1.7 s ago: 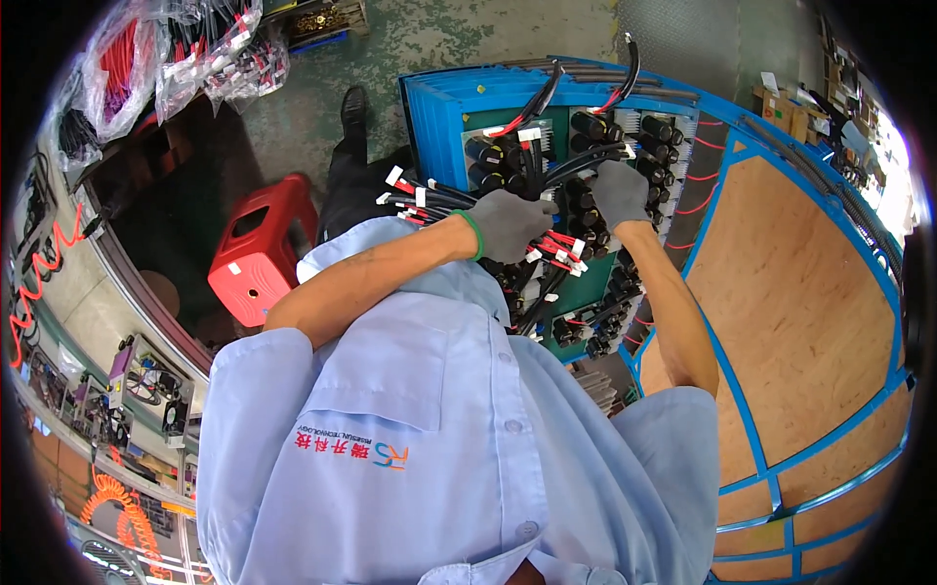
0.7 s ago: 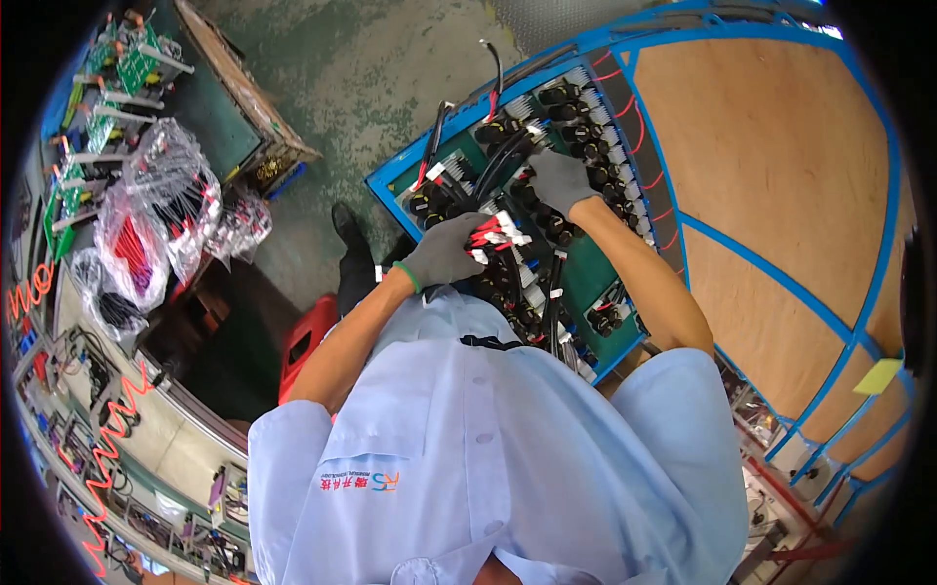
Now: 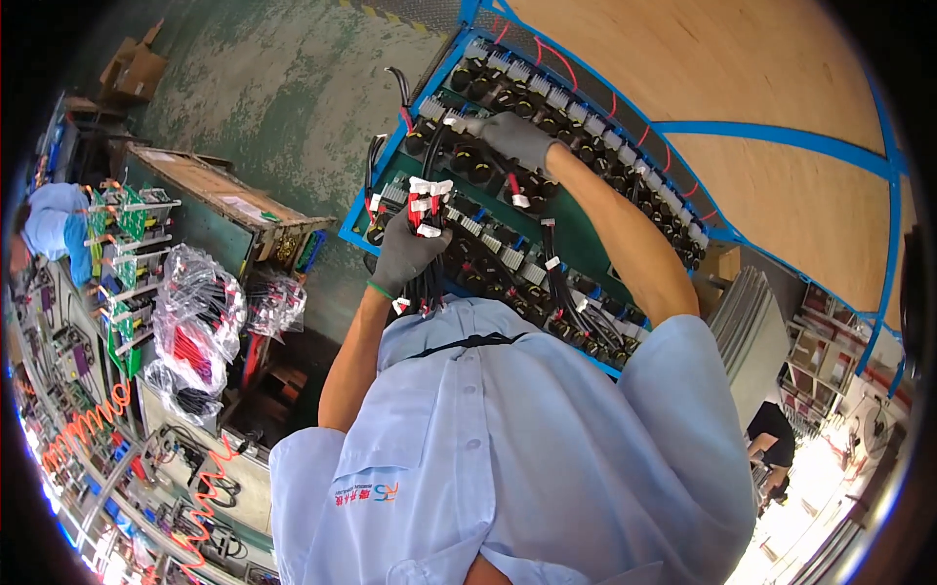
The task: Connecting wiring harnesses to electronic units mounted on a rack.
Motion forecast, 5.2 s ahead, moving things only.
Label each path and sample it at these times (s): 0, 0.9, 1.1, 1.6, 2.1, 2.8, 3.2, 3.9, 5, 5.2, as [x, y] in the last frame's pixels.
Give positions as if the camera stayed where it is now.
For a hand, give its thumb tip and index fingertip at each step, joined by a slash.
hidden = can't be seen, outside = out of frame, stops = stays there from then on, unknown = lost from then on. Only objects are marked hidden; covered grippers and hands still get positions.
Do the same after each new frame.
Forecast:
bundle of black and red wiring harnesses: [422, 246] [410, 222] [406, 226] [411, 228] [399, 234] [416, 239] stops
black wiring harness with white plugs: [499, 162] [471, 180] stops
black wiring harness with white plugs: hidden hidden hidden [446, 240] [586, 208] [596, 174] [593, 172] [586, 167] stops
left hand: [448, 234]/[443, 213] [424, 190]/[428, 187] [385, 190]/[417, 183] [427, 201]/[425, 195] [402, 206]/[402, 200] [433, 214]/[431, 216] stops
right hand: [477, 128]/[488, 145] [425, 243]/[433, 221] [414, 232]/[428, 209] [430, 221]/[439, 220] [554, 147]/[560, 131] [536, 176]/[535, 174] stops

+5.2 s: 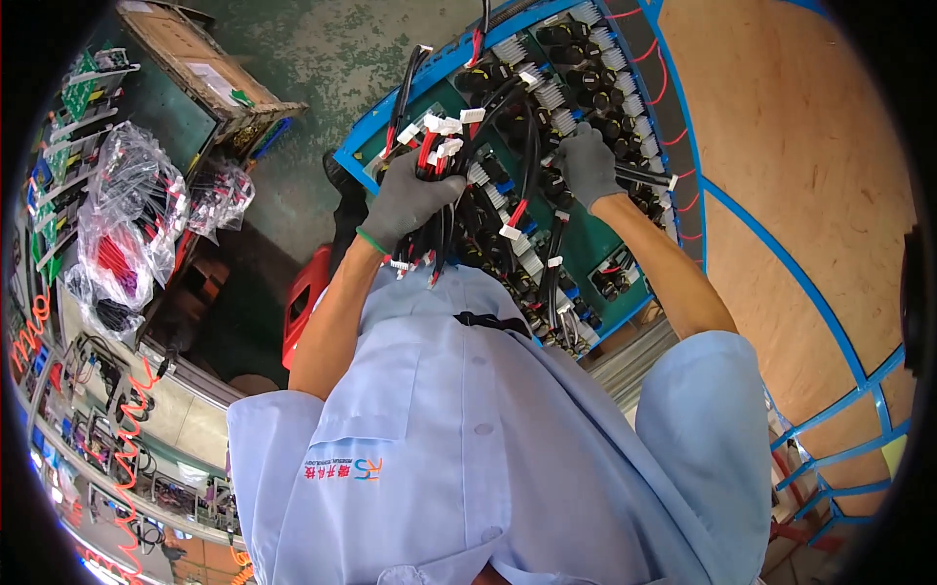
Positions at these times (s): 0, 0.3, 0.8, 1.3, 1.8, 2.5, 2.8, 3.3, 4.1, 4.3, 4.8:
bundle of black and red wiring harnesses: [427, 197] [424, 199] [428, 200] [416, 193] [411, 186] [414, 187] [413, 188] [425, 185] [437, 197] [423, 193] [460, 247]
black wiring harness with white plugs: [618, 171] [606, 183] [612, 186] [594, 177] [580, 163] stops
circuit board unit with heat sinks: [559, 181] [559, 181] [559, 181] [541, 166] [555, 169] stops
circuit board unit with attached harness: [613, 275] [613, 275] [613, 275] [613, 275] [613, 275] [588, 224] [578, 204] [576, 205] stops
circuit board unit with heat sinks: [567, 34] [567, 34] [567, 34] [567, 34] [567, 34] [567, 34] [567, 34] [567, 34] [589, 28] [658, 60] [594, 250]
left hand: [461, 181]/[455, 173] [458, 184]/[454, 174] [461, 186]/[457, 174] [456, 174]/[454, 156] [430, 164]/[437, 149] [440, 160]/[443, 148] [442, 159]/[446, 148] [451, 170]/[452, 156] [469, 189]/[471, 173] [455, 177]/[458, 162] [480, 235]/[483, 210]
right hand: [563, 158]/[568, 156] [559, 159]/[567, 152] [563, 154]/[569, 147] [558, 132]/[563, 128] [603, 214]/[625, 209] [574, 219]/[596, 231] [561, 196]/[581, 213] [582, 136]/[605, 133] [573, 48]/[601, 11] [639, 86]/[657, 40] [579, 269]/[593, 227]

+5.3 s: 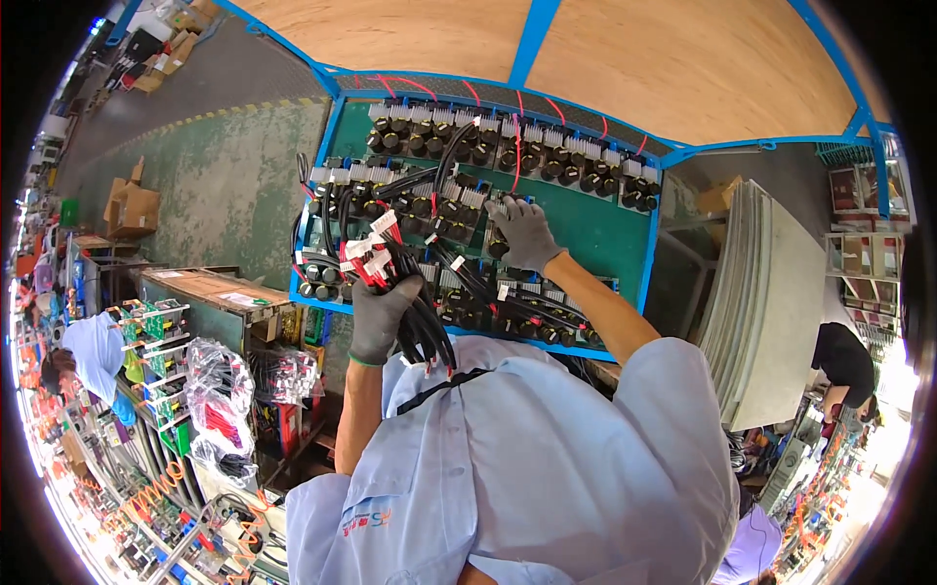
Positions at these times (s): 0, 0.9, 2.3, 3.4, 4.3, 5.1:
bundle of black and red wiring harnesses: [398, 292] [403, 282] [425, 273] [393, 280] stops
black wiring harness with white plugs: hidden hidden [502, 266] [552, 225] stops
left hand: [417, 279]/[413, 270] [409, 255]/[413, 243] [439, 252]/[436, 245] [404, 252]/[403, 245] stops
right hand: [506, 253]/[493, 204] [428, 238]/[422, 243] [479, 258]/[478, 245] [515, 230]/[519, 230] stops

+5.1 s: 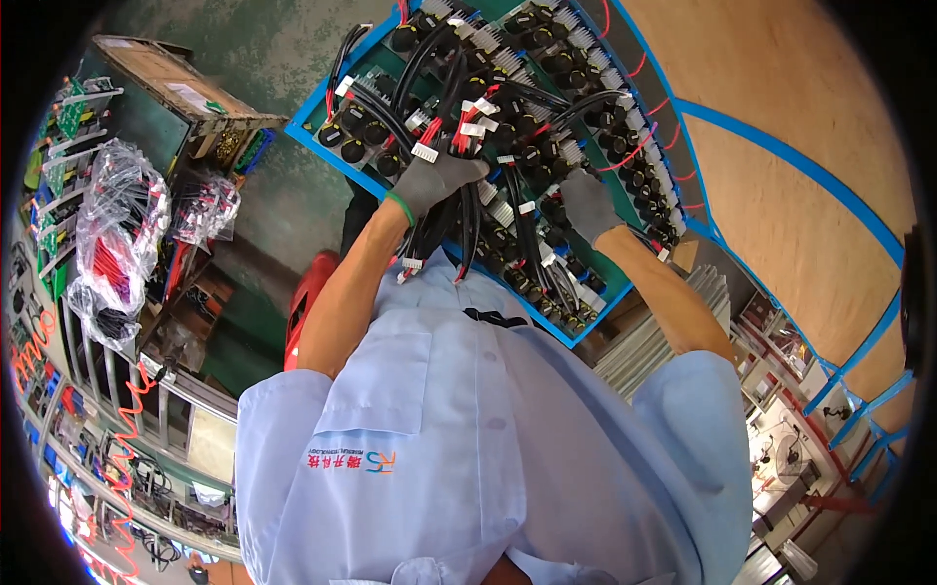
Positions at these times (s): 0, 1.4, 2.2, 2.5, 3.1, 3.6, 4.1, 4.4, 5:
black wiring harness with white plugs: hidden hidden [604, 109] [615, 46] [592, 29] [621, 22] [614, 18] [592, 21] [611, 12]
left hand: [492, 165]/[481, 153] [487, 161]/[488, 139] [487, 165]/[484, 152] [488, 167]/[488, 144] [490, 175]/[480, 181] stops
right hand: [571, 198]/[570, 196] [479, 181]/[494, 159] [547, 69]/[540, 60] [534, 12]/[531, 9] [532, 3]/[533, 0] [544, 17]/[546, 14] [541, 12]/[546, 11] [541, 14]/[543, 12] [535, 11]/[537, 11]

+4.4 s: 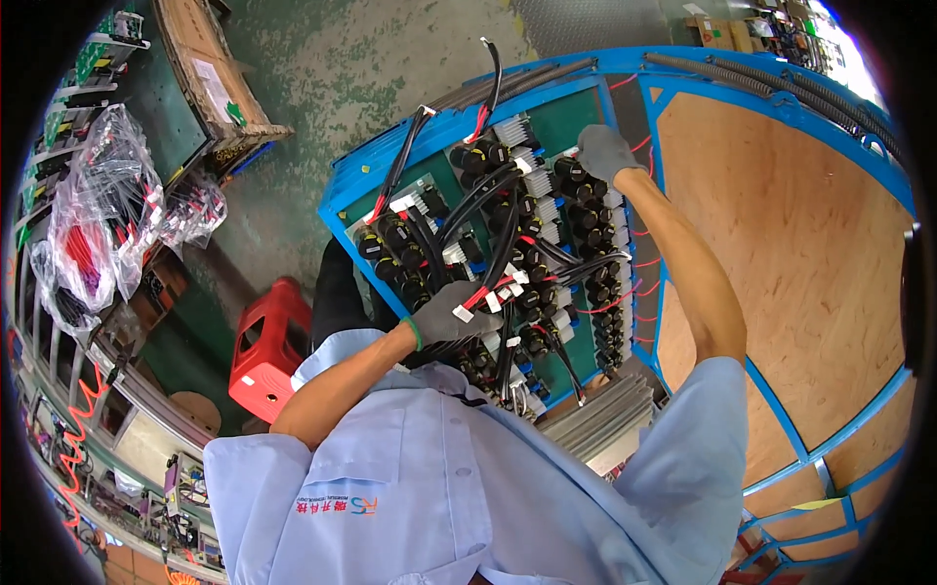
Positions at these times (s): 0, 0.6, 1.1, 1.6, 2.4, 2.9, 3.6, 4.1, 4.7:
bundle of black and red wiring harnesses: [463, 319] [459, 319] [461, 314] [457, 305] [457, 303] [464, 300] stops
black wiring harness with white plugs: [622, 164] [644, 163] [637, 149] [625, 121] [611, 119] stops
circuit board unit with heat sinks: [580, 177] [580, 177] [580, 169] [562, 127] stops
black wiring harness with white plugs: hidden hidden hidden hidden [509, 323] [609, 270] [625, 220] stops
left hand: [498, 322]/[485, 317] [496, 324]/[485, 311] [497, 316]/[489, 314] [497, 308]/[502, 279] [494, 285]/[497, 278] [498, 274]/[496, 271] [500, 288]/[497, 287] [502, 293]/[495, 295] [502, 294]/[495, 297]
right hand: [584, 149]/[586, 146] [581, 147]/[582, 146] [576, 143]/[577, 142] [563, 94]/[562, 90] [535, 269]/[523, 260] [613, 202]/[614, 198] [596, 191]/[597, 192] stops

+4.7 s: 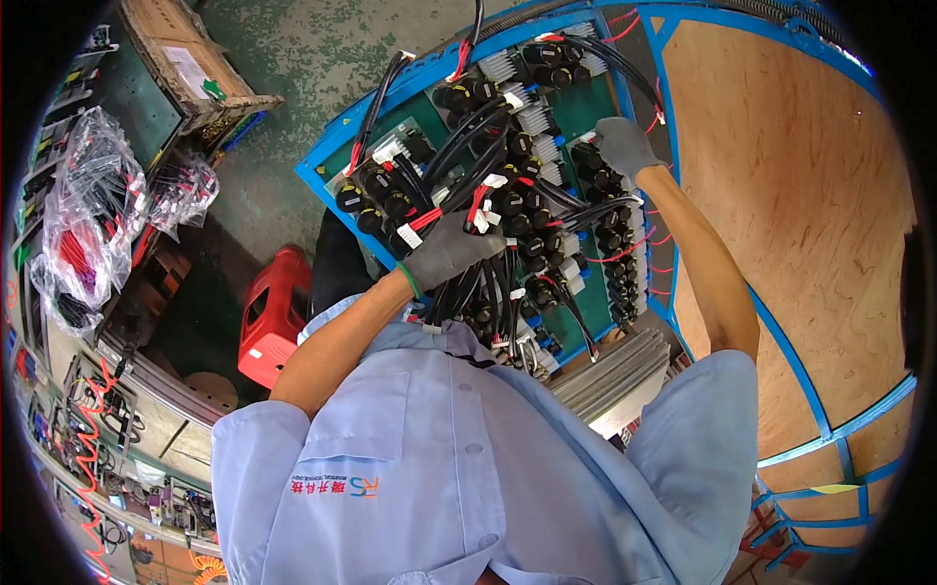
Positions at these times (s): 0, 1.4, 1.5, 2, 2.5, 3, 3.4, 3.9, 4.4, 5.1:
black wiring harness with white plugs: [638, 162] [654, 121] [654, 124] [646, 128] [648, 127] [625, 102] [625, 111] stops
circuit board unit with heat sinks: [596, 162] [596, 162] [596, 162] [596, 162] [577, 114] [578, 113] [582, 125] [581, 123] [579, 107] [579, 107]
left hand: [501, 242]/[494, 247] [499, 240]/[492, 242] [498, 242]/[493, 241] [499, 235]/[493, 224] [495, 232]/[490, 229] [497, 239]/[495, 235] [500, 246]/[496, 243] [501, 238]/[495, 233] [495, 230]/[492, 217] [492, 227]/[490, 225]
right hand: [599, 134]/[602, 135] [598, 121]/[602, 125] [598, 120]/[601, 123] [554, 164]/[560, 144] [592, 114]/[583, 97] [581, 90]/[584, 92] [587, 100]/[588, 102] [589, 89]/[579, 71] [506, 195]/[515, 165] [520, 272]/[501, 260]

